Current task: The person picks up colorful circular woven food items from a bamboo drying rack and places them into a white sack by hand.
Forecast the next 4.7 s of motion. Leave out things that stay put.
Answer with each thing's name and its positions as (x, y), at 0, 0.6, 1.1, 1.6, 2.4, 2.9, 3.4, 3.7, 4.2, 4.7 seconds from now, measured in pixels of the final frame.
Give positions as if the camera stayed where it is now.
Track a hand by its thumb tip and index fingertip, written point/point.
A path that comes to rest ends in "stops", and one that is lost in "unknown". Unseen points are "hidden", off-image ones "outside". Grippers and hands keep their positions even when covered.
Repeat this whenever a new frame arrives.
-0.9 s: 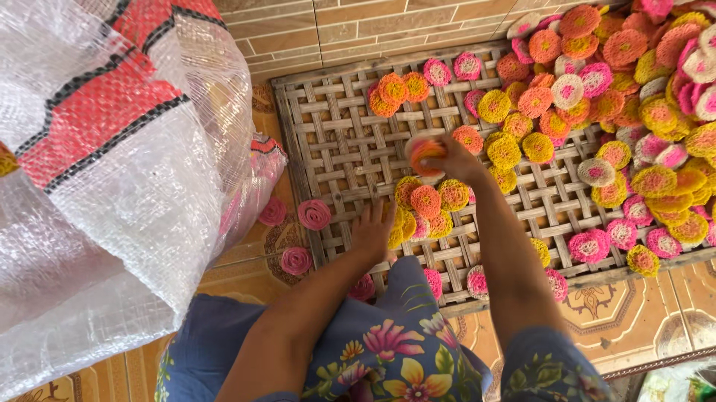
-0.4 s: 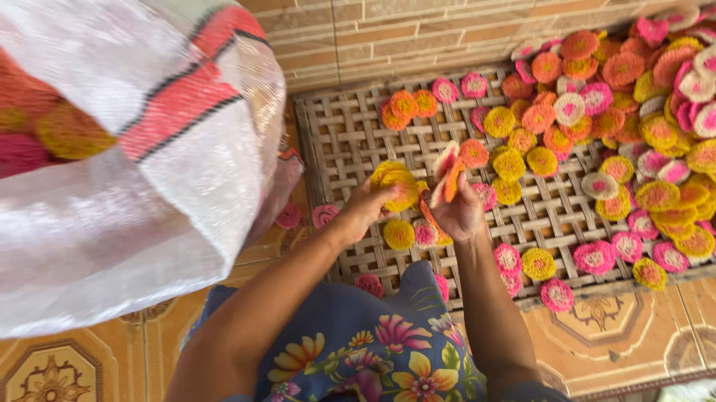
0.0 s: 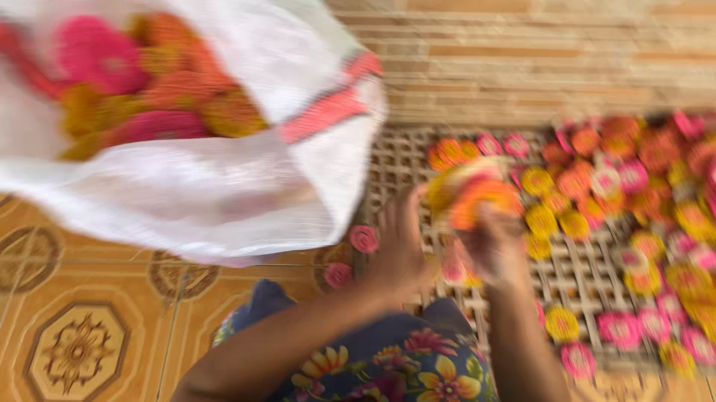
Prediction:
stack of orange and white crackers: (483, 198) (169, 102) hidden hidden hidden hidden hidden hidden hidden hidden
stack of orange and yellow crackers: hidden (447, 260) (462, 235) (510, 214) (502, 239) (494, 150) (244, 38) (259, 73) hidden hidden
yellow round cracker: (432, 266) (432, 266) (440, 264) (465, 278) (466, 280) (371, 243) (68, 90) (83, 114) hidden hidden
left hand: (469, 274)/(446, 218) (372, 286)/(367, 258) (437, 276)/(432, 243) (467, 282)/(466, 258) (460, 292)/(461, 261) (377, 228)/(392, 202) (210, 142)/(191, 108) (428, 271)/(442, 234) (410, 306)/(417, 247) (424, 302)/(418, 251)
right hand: (485, 203)/(474, 187) (421, 120)/(422, 119) (461, 244)/(481, 226) (499, 222)/(527, 209) (508, 239)/(511, 230) (517, 161)/(512, 128) (238, 7)/outside (487, 86)/(478, 71) (493, 155)/(506, 150) (490, 152)/(497, 143)

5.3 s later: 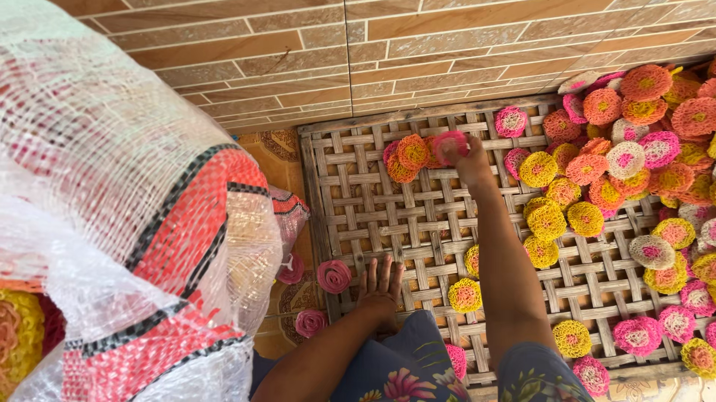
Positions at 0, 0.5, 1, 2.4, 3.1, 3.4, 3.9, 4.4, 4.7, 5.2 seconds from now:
pink round cracker: (450, 147) (440, 147) (373, 160) outside hidden hidden hidden hidden hidden hidden
bunch of orange crackers: (411, 155) (411, 155) (398, 172) hidden hidden hidden hidden hidden hidden hidden
stack of yellow crackers: hidden (550, 222) (550, 222) (550, 222) (533, 218) (462, 238) (475, 250) (456, 243) (439, 231) (439, 225)
yellow cracker with orange center: (465, 295) (465, 295) (465, 295) (465, 295) (465, 295) (465, 295) (448, 273) (449, 287) (449, 292) outside
left hand: (393, 332)/(396, 262) (385, 326)/(399, 263) (382, 204)/(360, 186) outside (446, 319)/(455, 253) (450, 310)/(442, 277) (451, 274)/(441, 254) (453, 290)/(434, 255) (451, 296)/(438, 263) outside
right hand: (440, 151)/(459, 138) (431, 162)/(454, 139) (380, 178)/(397, 127) outside (527, 210)/(573, 207) (463, 240)/(486, 217) (471, 255)/(484, 220) (448, 255)/(464, 231) (442, 238)/(453, 215) (431, 241)/(450, 209)

